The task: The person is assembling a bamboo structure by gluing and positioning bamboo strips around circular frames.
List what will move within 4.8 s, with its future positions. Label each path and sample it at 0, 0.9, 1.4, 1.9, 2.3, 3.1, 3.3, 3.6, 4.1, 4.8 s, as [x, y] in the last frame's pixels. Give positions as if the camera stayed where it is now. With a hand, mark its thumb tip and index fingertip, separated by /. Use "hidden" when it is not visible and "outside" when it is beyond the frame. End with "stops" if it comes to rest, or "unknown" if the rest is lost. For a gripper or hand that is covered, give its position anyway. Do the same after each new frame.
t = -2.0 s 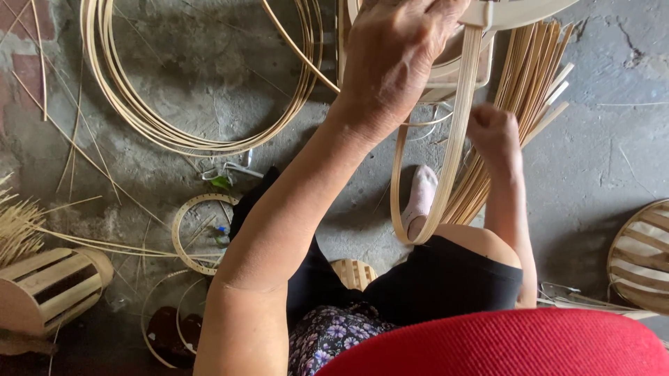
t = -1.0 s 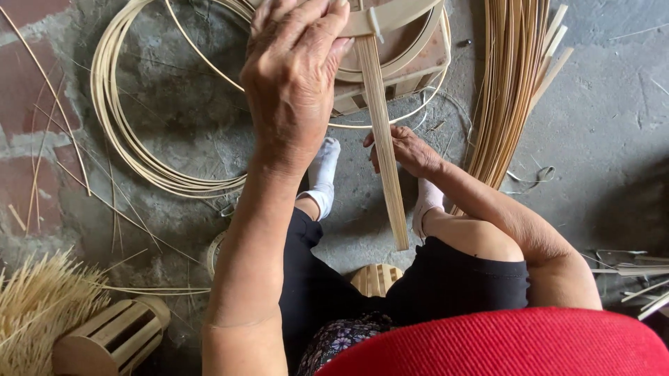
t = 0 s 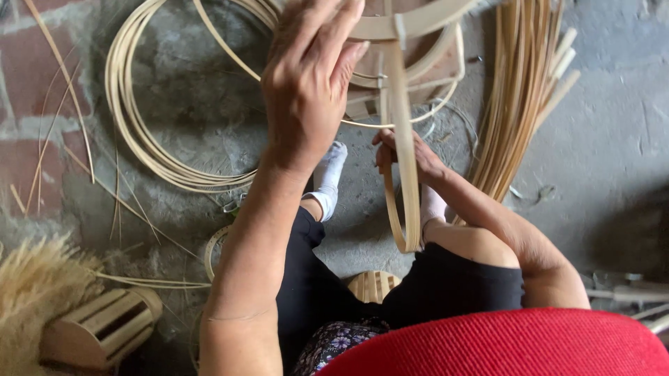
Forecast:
round wooden two-ring frame: [392, 23] outside [436, 3] [434, 8] [437, 9] [436, 2] [438, 1] [440, 1] [437, 3] [444, 2]
curved bundle of bamboo strips: [409, 183] [469, 199] [480, 200] [491, 200] [497, 195] [500, 195] stops
left hand: [363, 43]/[352, 6] [387, 94]/[387, 100] [393, 96]/[388, 90] [398, 75]/[401, 85] [403, 69]/[401, 84] [396, 87]/[406, 76] [399, 85]/[409, 76] [396, 90]/[408, 82] [404, 101]/[407, 78] [394, 82]/[408, 79]
right hand: [388, 132]/[376, 145] [405, 151]/[392, 159] [405, 148]/[392, 158] [405, 148]/[392, 159] [405, 147]/[393, 158] [406, 144]/[393, 155] stops

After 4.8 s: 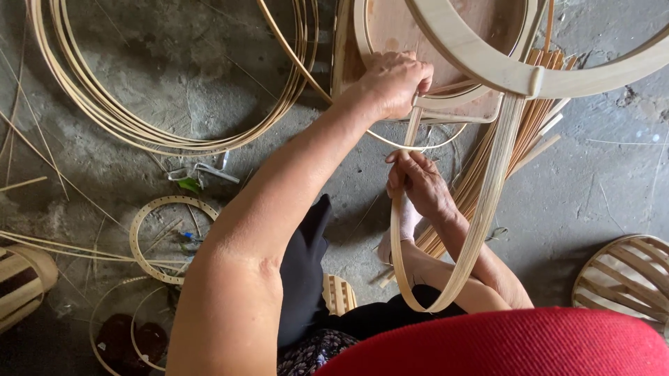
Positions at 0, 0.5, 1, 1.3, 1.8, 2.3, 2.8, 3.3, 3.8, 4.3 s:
left hand: [402, 89]/[417, 91] [405, 103]/[416, 92] [413, 106]/[424, 78] [404, 95]/[416, 92] [415, 95]/[417, 85] [406, 107]/[416, 92] [404, 101]/[416, 92] [417, 99]/[417, 76] [405, 105]/[416, 90] [417, 105]/[423, 67]

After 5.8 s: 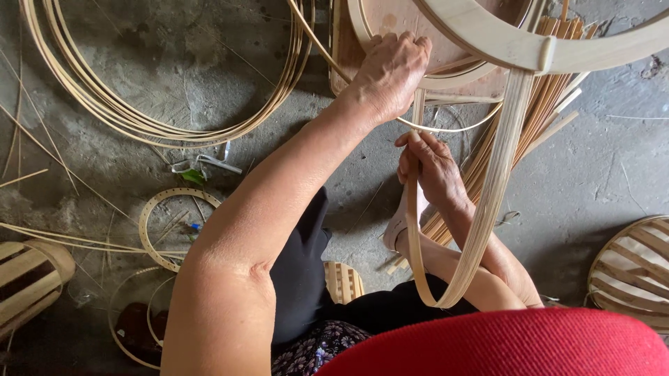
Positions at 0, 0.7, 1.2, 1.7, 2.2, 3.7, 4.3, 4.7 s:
round wooden two-ring frame: [476, 21] [472, 18] [475, 18] [482, 16] [479, 14] [477, 20] outside outside
curved bundle of bamboo strips: [484, 217] [480, 215] [479, 216] [482, 215] [479, 213] [482, 216] [464, 202] [464, 202]
thin bamboo hoop: [431, 129] [431, 129] [431, 129] [431, 129] [431, 129] [431, 129] [431, 129] [449, 124]
left hand: [402, 75]/[415, 41] [407, 83]/[416, 50] [403, 72]/[411, 45] [414, 84]/[415, 43] [403, 64]/[411, 42] [405, 57]/[408, 56] [393, 58]/[395, 64] [389, 67]/[402, 64]
right hand: [416, 133]/[398, 146] [417, 132]/[398, 143] [417, 133]/[399, 145] [417, 130]/[399, 141] [415, 129]/[398, 141] [405, 132]/[389, 140] [437, 153]/[426, 146] [475, 119]/[473, 108]

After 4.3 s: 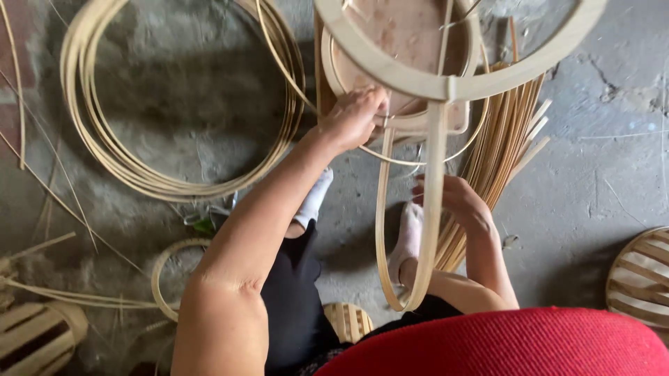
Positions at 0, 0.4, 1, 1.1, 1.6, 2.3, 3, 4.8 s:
round wooden two-ring frame: [429, 37] [439, 10] outside outside outside outside outside outside
curved bundle of bamboo strips: [430, 230] [430, 230] [430, 230] [430, 230] [430, 205] [423, 205] [415, 208] [488, 188]
thin bamboo hoop: [392, 161] [398, 155] [458, 143] stops
left hand: [375, 106]/[377, 111] [372, 114]/[382, 110] [411, 134]/[407, 131] [424, 164]/[424, 153] [448, 151]/[452, 163] [443, 140]/[446, 168] [442, 142]/[439, 176] [250, 49]/[263, 48]
right hand: [427, 182]/[418, 178] [460, 149]/[457, 139] [455, 152]/[441, 150] [456, 154]/[441, 150] [455, 160]/[442, 153] [532, 110]/[549, 92] [474, 82]/[479, 61] [498, 250]/[500, 243]

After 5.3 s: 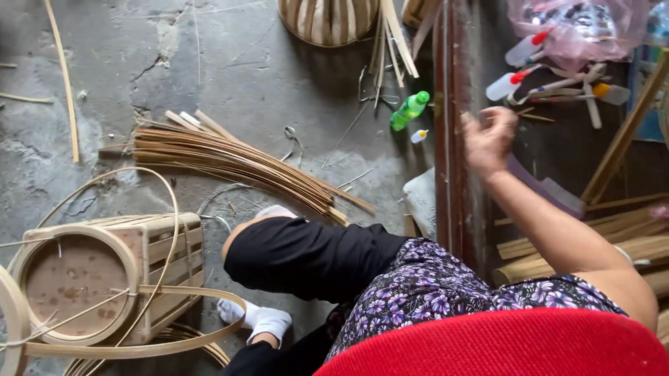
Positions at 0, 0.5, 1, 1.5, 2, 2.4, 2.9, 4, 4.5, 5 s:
curved bundle of bamboo strips: [146, 350] [146, 350] [146, 350] [146, 350] [138, 350] [151, 336] [163, 323] [169, 294] stops
thin bamboo hoop: [157, 287] [157, 287] [157, 287] [159, 295] [138, 329] [139, 329] [139, 330] [139, 293] [156, 246] [155, 245]
white glue bottle with red nozzle: [505, 86] [449, 70] [123, 158] [7, 313] outside outside outside [92, 144] [495, 36] [508, 54]
right hand: [460, 119]/[480, 112] [439, 71]/[453, 63] [134, 161]/[112, 125] [30, 310]/[6, 291] [36, 336]/outside [39, 331]/[1, 349] [40, 337]/[0, 361] [110, 144]/[89, 123] [473, 41]/[499, 22] [520, 47]/[554, 16]

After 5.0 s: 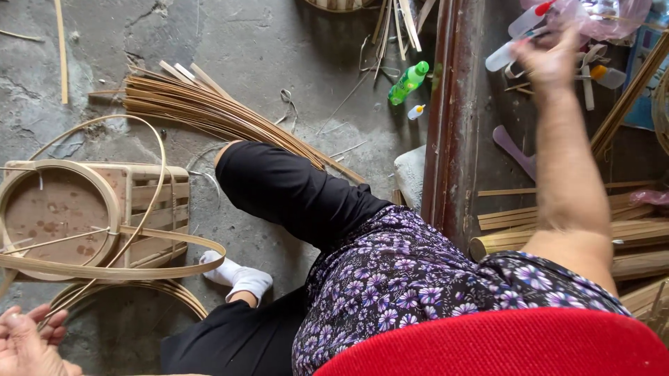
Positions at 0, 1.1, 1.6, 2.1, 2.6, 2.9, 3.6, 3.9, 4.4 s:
round wooden two-ring frame: [37, 219] [37, 219] [37, 219] outside outside outside outside outside outside
curved bundle of bamboo strips: [131, 274] [131, 274] [131, 274] [164, 286] outside outside outside outside outside
thin bamboo hoop: [136, 230] [102, 283] [84, 317] [101, 280] [101, 316] [107, 320] [108, 339] [107, 333] [125, 351]
left hand: [17, 320]/[21, 314] outside outside outside outside outside outside outside [147, 278]/[115, 275]
right hand: [516, 48]/[553, 17] [149, 187]/[154, 188] [89, 193]/[83, 186] [87, 212]/[78, 201] [104, 227]/[96, 220] [108, 232]/[100, 226] [109, 237]/[102, 233] [114, 236]/[106, 230] [129, 245]/[121, 241]

